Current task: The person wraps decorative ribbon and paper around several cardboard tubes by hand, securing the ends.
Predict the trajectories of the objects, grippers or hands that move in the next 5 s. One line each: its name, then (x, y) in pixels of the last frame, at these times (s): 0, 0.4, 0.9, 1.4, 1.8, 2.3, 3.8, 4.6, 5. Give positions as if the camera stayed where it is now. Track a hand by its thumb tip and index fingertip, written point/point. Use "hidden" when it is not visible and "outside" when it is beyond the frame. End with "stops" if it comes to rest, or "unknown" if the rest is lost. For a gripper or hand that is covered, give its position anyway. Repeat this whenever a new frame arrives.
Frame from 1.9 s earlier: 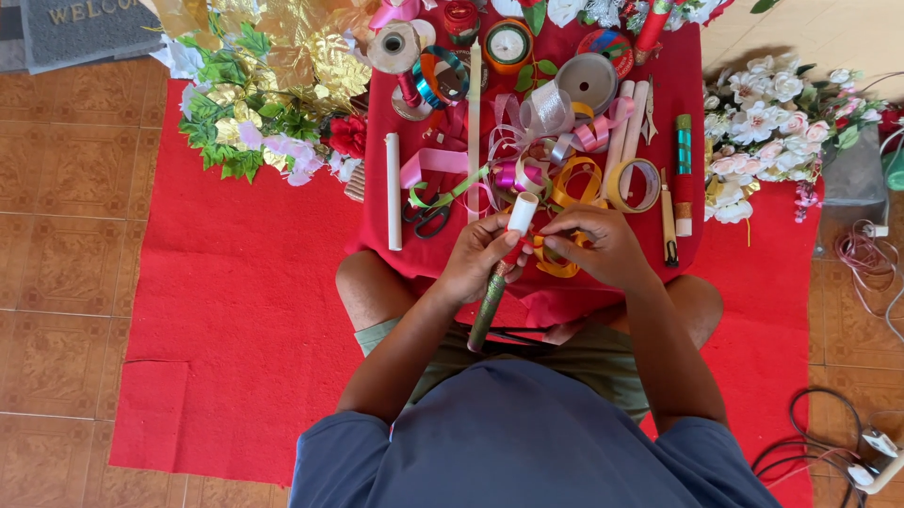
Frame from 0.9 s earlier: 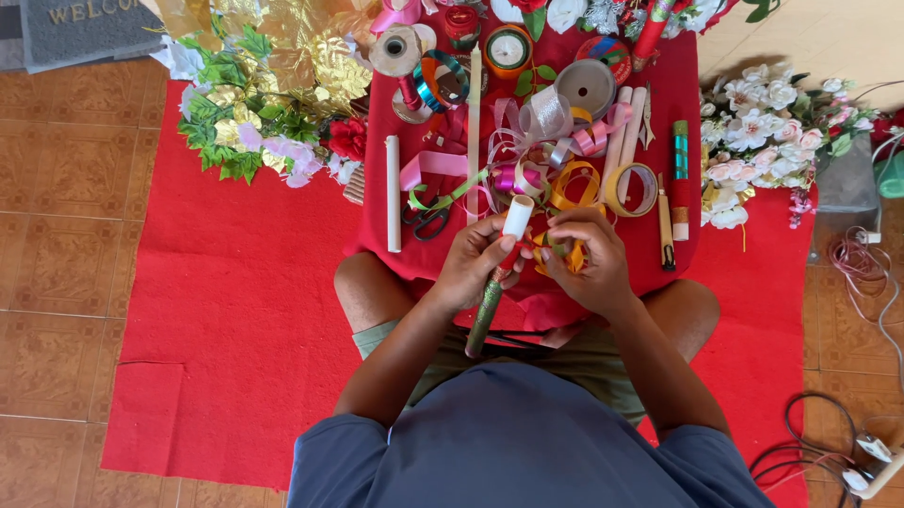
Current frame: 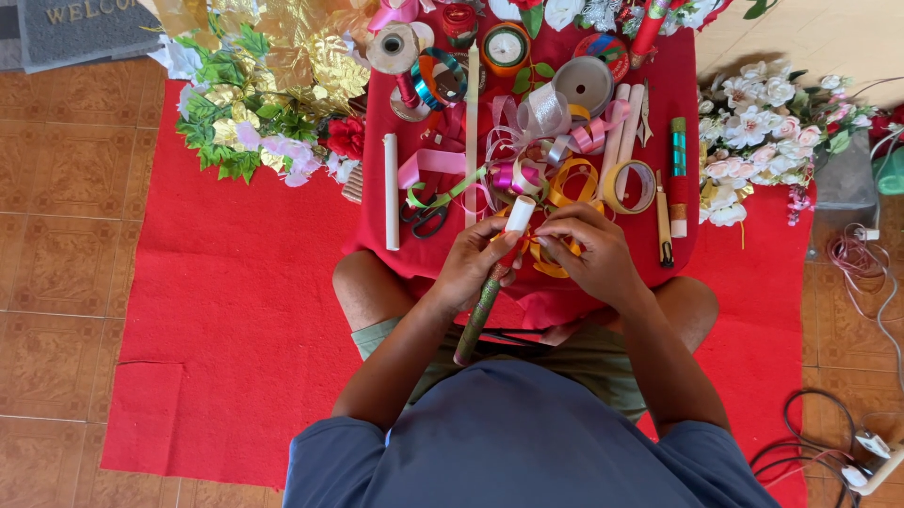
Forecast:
tube wrapped in green and red: (493, 282) (494, 277) (495, 274) (502, 266) (500, 265) (497, 266) (498, 268) (503, 278) (500, 283)
left hand: (514, 236)/(518, 230) (513, 237)/(517, 228) (526, 245)/(524, 228) (528, 258)/(526, 237) (523, 255)/(523, 237) (521, 254)/(518, 233) (522, 239)/(516, 225) stops
right hand: (544, 234)/(539, 230) (535, 238)/(532, 232) (540, 240)/(539, 231) (531, 252)/(539, 240) (539, 241)/(554, 225) stops

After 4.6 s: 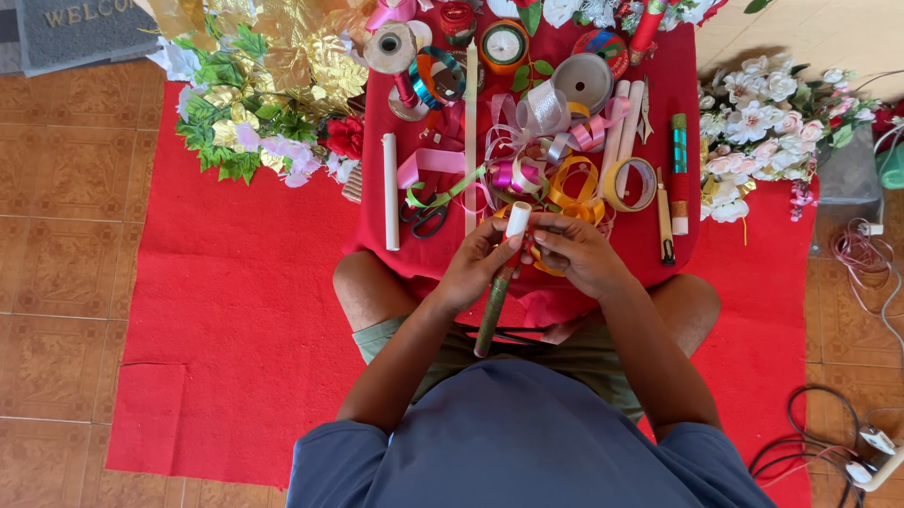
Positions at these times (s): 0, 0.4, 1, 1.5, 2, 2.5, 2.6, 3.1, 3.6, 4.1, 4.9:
right hand: (536, 237)/(526, 220) (533, 238)/(529, 227) (531, 236)/(528, 232) (523, 243)/(527, 237) (544, 218)/(544, 218) (535, 216)/(538, 221) (533, 223)/(535, 225) (538, 213)/(536, 214) (524, 238)/(528, 233) stops

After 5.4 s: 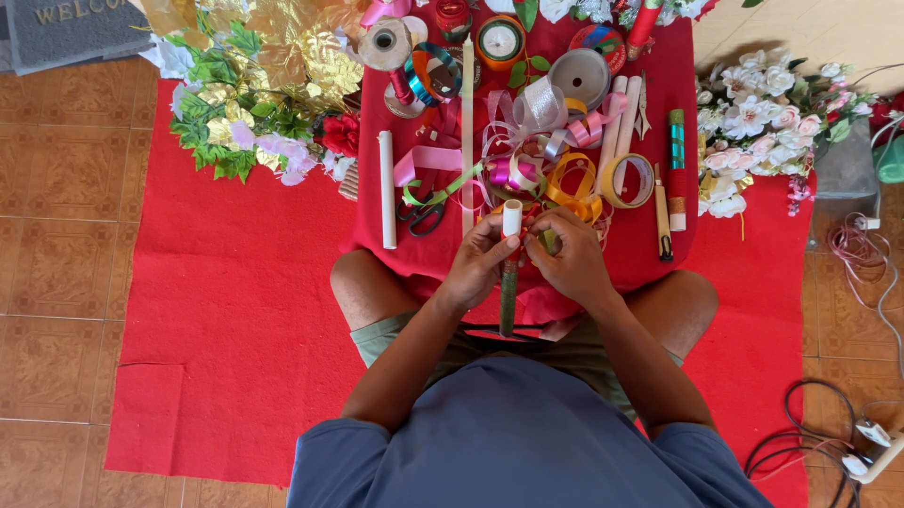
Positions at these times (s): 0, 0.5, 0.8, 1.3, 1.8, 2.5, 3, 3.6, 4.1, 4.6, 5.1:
tube wrapped in green and red: (508, 268) (508, 276) (508, 276) (501, 272) (497, 268) (501, 266) (499, 261) (516, 247) (528, 260) (454, 202) (435, 194)
left hand: (517, 239)/(519, 219) (519, 244)/(520, 226) (523, 254)/(524, 231) (511, 233)/(513, 220) (509, 228)/(511, 214) (510, 228)/(513, 214) (512, 234)/(511, 214) (542, 254)/(540, 216) (559, 298)/(571, 293) (452, 260)/(458, 253) (436, 267)/(437, 243)
right hand: (528, 234)/(531, 236) (538, 222)/(536, 220) (527, 218)/(524, 223) (535, 219)/(537, 218) (518, 244)/(521, 256) (526, 251)/(529, 272) (519, 252)/(520, 266) (544, 257)/(529, 241) (565, 252)/(550, 258) (455, 227)/(466, 216) (447, 235)/(449, 222)

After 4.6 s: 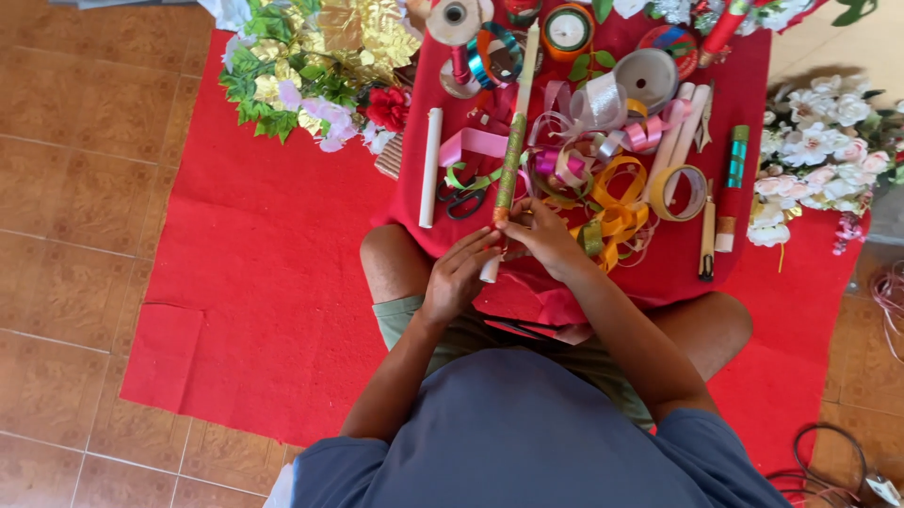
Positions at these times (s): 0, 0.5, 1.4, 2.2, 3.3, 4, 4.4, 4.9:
tube wrapped in green and red: (504, 198) (484, 187) (494, 186) (494, 186) (494, 182) (556, 235) (666, 245) (758, 185)
left hand: (496, 257)/(503, 250) (473, 260)/(479, 236) (484, 239)/(482, 240) (478, 239)/(474, 249) (509, 219)/(485, 202) (569, 293)/(545, 256) (638, 328)/(632, 285) (544, 291)/(548, 283)
right hand: (500, 223)/(511, 213) (488, 230)/(492, 216) (501, 245)/(509, 241) (513, 247)/(520, 245) (562, 297)/(560, 288) (577, 289)/(578, 260) (658, 272)/(669, 257) (751, 195)/(763, 192)

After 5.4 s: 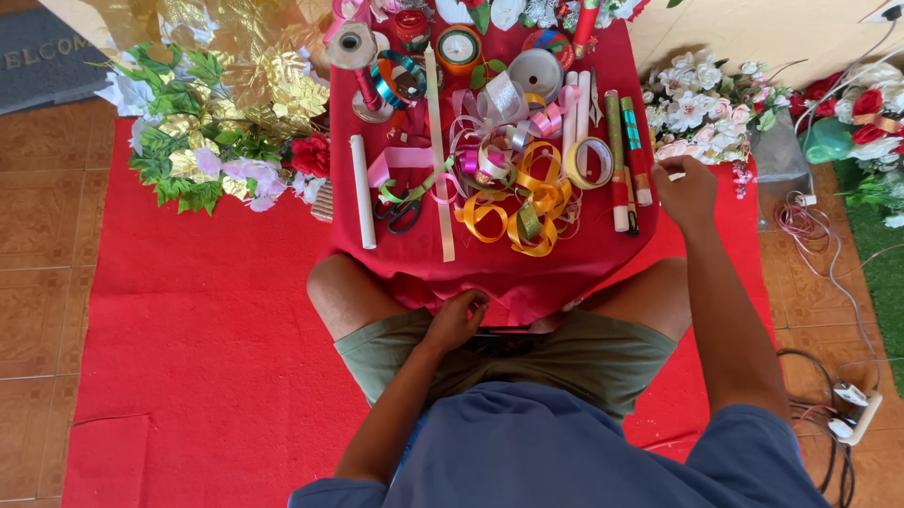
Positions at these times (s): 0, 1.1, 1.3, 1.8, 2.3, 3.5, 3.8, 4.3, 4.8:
plain white tube: (582, 126) (582, 126) (582, 126) (582, 126) (574, 103) (530, 120) (471, 161) (355, 133) (346, 130)
shiny teal ribbon roll: (398, 80) (398, 80) (398, 80) (398, 80) (398, 80) (398, 80) (398, 80) (398, 80) (392, 41)
left hand: (484, 305)/(489, 298) (470, 269)/(477, 257) (449, 200)/(454, 186) (425, 118)/(429, 102) (423, 120)/(425, 107) (437, 95)/(439, 92) (455, 117)/(479, 126) (316, 110)/(334, 97) (309, 105)/(327, 94)
right hand: (654, 169)/(661, 166) (638, 169)/(647, 151) (612, 148)/(615, 132) (576, 100)/(578, 92) (564, 101)/(578, 100) (529, 127)/(532, 112) (478, 176)/(484, 150) (426, 108)/(432, 88) (455, 24)/(453, 15)

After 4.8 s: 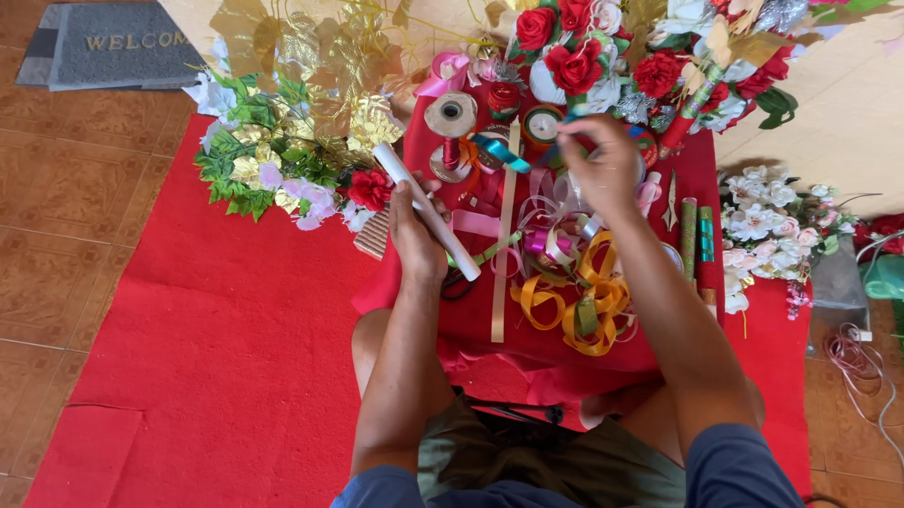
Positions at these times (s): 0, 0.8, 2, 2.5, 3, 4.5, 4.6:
plain white tube: (427, 212) (563, 252) (551, 257) (551, 257) (553, 261) stops
shiny teal ribbon roll: (500, 152) (608, 286) (594, 276) stops
left hand: (401, 187)/(419, 178) (610, 265)/(617, 219) (594, 255)/(622, 223) (595, 257)/(623, 230) (592, 257)/(617, 231) stops
right hand: (558, 139)/(560, 133) (664, 243)/(679, 217) (612, 240)/(620, 220) (615, 241)/(620, 220) (612, 237)/(614, 227) stops

